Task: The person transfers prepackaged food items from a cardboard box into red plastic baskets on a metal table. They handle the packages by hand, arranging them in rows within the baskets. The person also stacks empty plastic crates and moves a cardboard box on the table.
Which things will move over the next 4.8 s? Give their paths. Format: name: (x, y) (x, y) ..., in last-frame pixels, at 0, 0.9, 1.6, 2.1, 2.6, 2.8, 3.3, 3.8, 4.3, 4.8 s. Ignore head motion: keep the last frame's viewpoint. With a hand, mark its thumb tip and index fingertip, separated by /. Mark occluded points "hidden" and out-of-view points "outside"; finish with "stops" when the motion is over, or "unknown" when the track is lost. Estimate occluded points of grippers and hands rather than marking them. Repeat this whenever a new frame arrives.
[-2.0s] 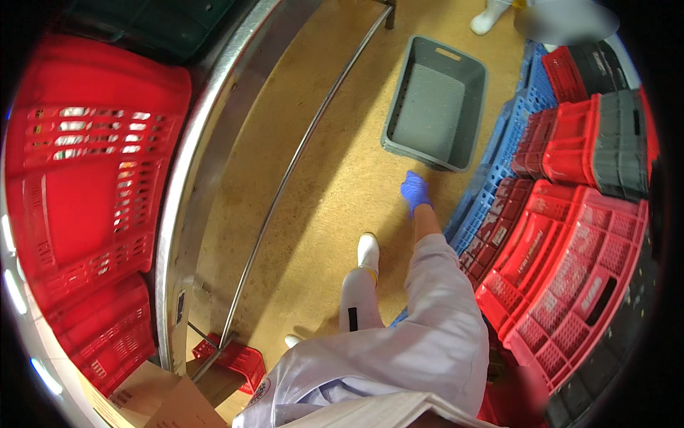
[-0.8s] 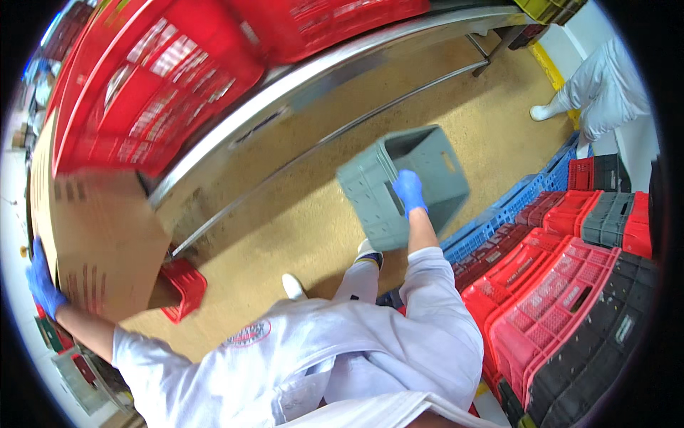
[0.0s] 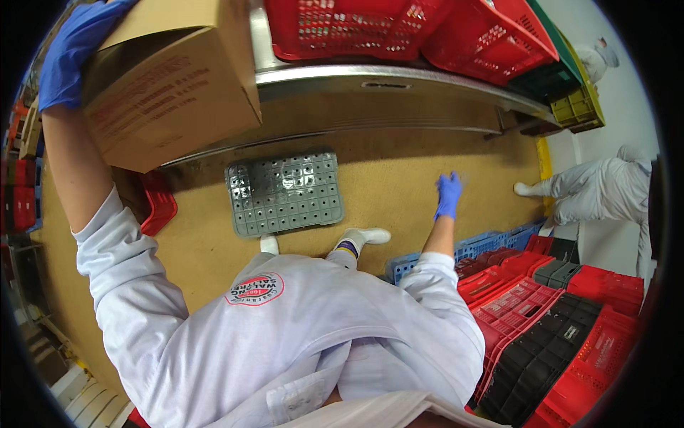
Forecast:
brown cardboard box: (166, 80) (190, 21) (179, 16) (199, 19) outside hidden outside outside (233, 3) (235, 10)
left hand: (109, 14)/(120, 1) outside (147, 20)/outside (140, 12)/(125, 13) unknown
right hand: (441, 176)/(451, 170) (345, 44)/(354, 27) (167, 8)/outside (168, 4)/outside unknown

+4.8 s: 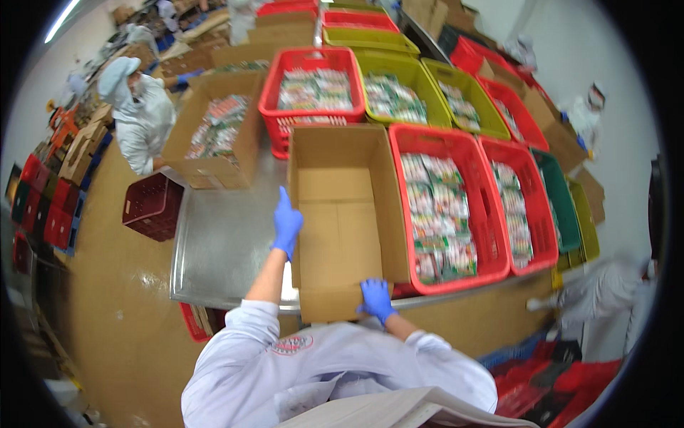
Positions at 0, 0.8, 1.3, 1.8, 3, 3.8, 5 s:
bunch of sausage packs: hidden (409, 181) (399, 178) (403, 178) (357, 273) (370, 279) (360, 280)
bunch of sausage packs: hidden hidden hidden hidden hidden (424, 202) (437, 189)
left hand: (294, 211)/(282, 186) (288, 220)/(277, 199) (290, 221)/(278, 200) (292, 219)/(280, 198) (289, 246)/(282, 219) (350, 300)/(351, 268) (343, 307)/(340, 270)
right hand: (360, 309)/(364, 286) (405, 183)/(399, 162) (402, 183)/(398, 170) (405, 184)/(397, 170) (357, 273)/(359, 260) (414, 203)/(410, 186) (433, 182)/(435, 183)

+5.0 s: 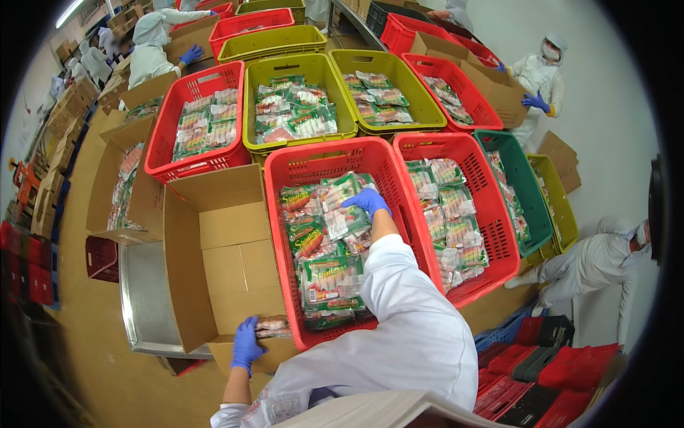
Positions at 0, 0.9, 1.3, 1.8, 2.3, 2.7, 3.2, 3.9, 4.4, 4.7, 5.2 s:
bunch of sausage packs: (346, 209) (189, 289) (263, 313) (278, 311) (274, 315) (269, 314) (270, 311) (266, 317) stops
bunch of sausage packs: hidden hidden hidden (332, 235) (357, 250) (335, 258) (341, 300) (235, 268) (275, 294) (269, 297) (268, 297)
bunch of sausage packs: hidden hidden hidden hidden hidden (354, 221) (354, 221) (354, 221) (354, 221) (360, 220) (315, 241)
left hand: (267, 351)/(255, 318) (275, 343)/(265, 314) (252, 307)/(240, 292) (267, 298)/(263, 288) (259, 304)/(254, 291) (255, 310)/(249, 295) (256, 307)/(250, 295) (253, 305)/(230, 288) (257, 303)/(260, 283) (249, 308)/(253, 286) (250, 312)/(252, 289)
right hand: (338, 205)/(346, 200) (225, 286)/(224, 268) (286, 309)/(278, 300) (291, 231)/(291, 206) (333, 258)/(323, 231) (330, 272)/(325, 252) (341, 315)/(326, 290) (244, 280)/(236, 256) (254, 251)/(253, 240) (354, 217)/(390, 214) (325, 244)/(314, 226)

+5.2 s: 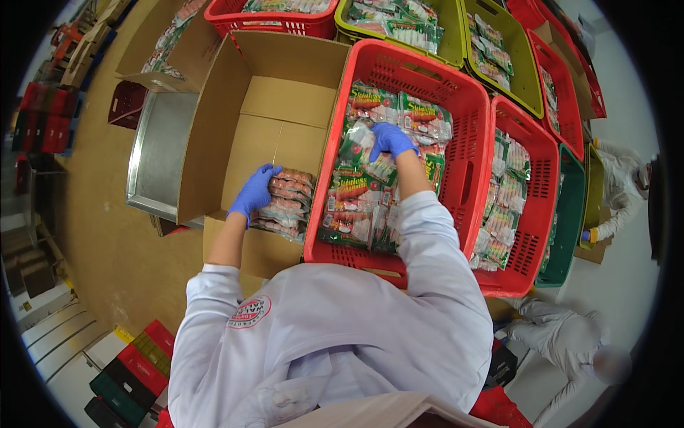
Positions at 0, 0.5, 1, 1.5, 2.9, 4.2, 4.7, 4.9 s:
bunch of sausage packs: (369, 150) (369, 155) (361, 201) (363, 216) (304, 167) stops
bunch of sausage packs: hidden hidden hidden hidden hidden (376, 166) (405, 238) (404, 237)
left hand: (266, 192)/(279, 169) (268, 192)/(279, 167) (268, 191)/(280, 168) (284, 178)/(287, 166) (288, 169)/(295, 145) (283, 165)/(287, 142) stops
right hand: (377, 158)/(374, 134) (376, 167)/(375, 145) (365, 208)/(350, 174) (369, 222)/(365, 203) (366, 168)/(370, 162) (374, 178)/(394, 168) (412, 243)/(407, 204) (409, 248)/(403, 210)

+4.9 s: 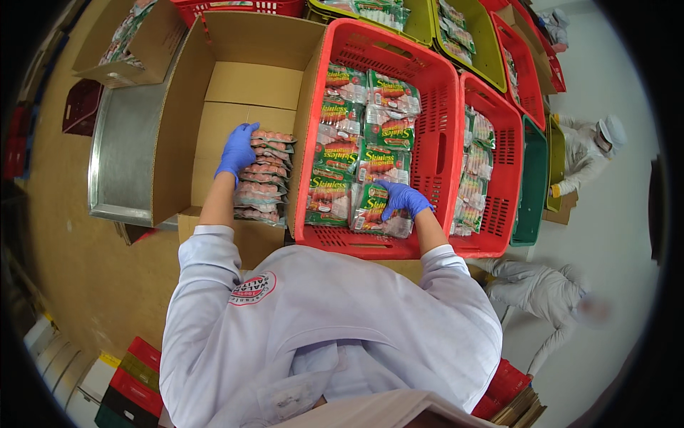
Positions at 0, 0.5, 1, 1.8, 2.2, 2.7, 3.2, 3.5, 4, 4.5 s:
bunch of sausage packs: (382, 210) (374, 209) (369, 215) (266, 110) (280, 121) stops
bunch of sausage packs: (393, 94) (393, 94) (393, 94) (393, 94) (393, 94) (387, 97) (386, 96) (388, 97) (398, 106) (386, 154)
left hand: (254, 149)/(257, 124) (256, 148)/(258, 124) (264, 149)/(260, 122) (260, 142)/(228, 115) (266, 114)/(265, 104) (258, 120)/(257, 109) stops
right hand: (388, 220)/(377, 184) (376, 220)/(363, 189) (379, 227)/(371, 204) (275, 108)/(273, 87) (291, 91)/(280, 83) (393, 108)/(390, 82) (391, 109)/(387, 86) (389, 111)/(386, 87) (404, 110)/(405, 90) (393, 159)/(392, 131)

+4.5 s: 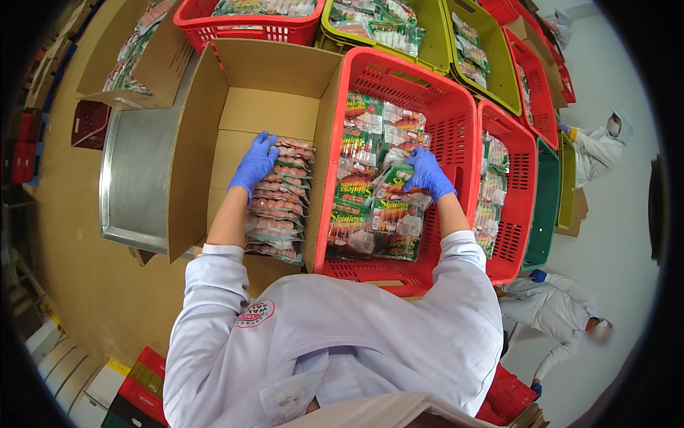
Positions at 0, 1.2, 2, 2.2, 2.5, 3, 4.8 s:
bunch of sausage packs: (402, 184) (391, 174) (290, 134) (295, 130) (295, 130) (296, 130) (288, 133)
bunch of sausage packs: hidden hidden hidden (397, 113) (405, 129) (401, 154) (294, 111)
left hand: (276, 149)/(274, 136) (282, 151)/(278, 137) (272, 133)/(285, 101) (274, 140)/(286, 110) (270, 143)/(281, 113) (272, 140)/(284, 111) (273, 125)/(277, 89)
right hand: (409, 190)/(408, 161) (395, 187)/(408, 158) (294, 131)/(281, 119) (361, 90)/(355, 64) (397, 166)/(399, 118) (414, 174)/(416, 153) (386, 189)/(383, 157)

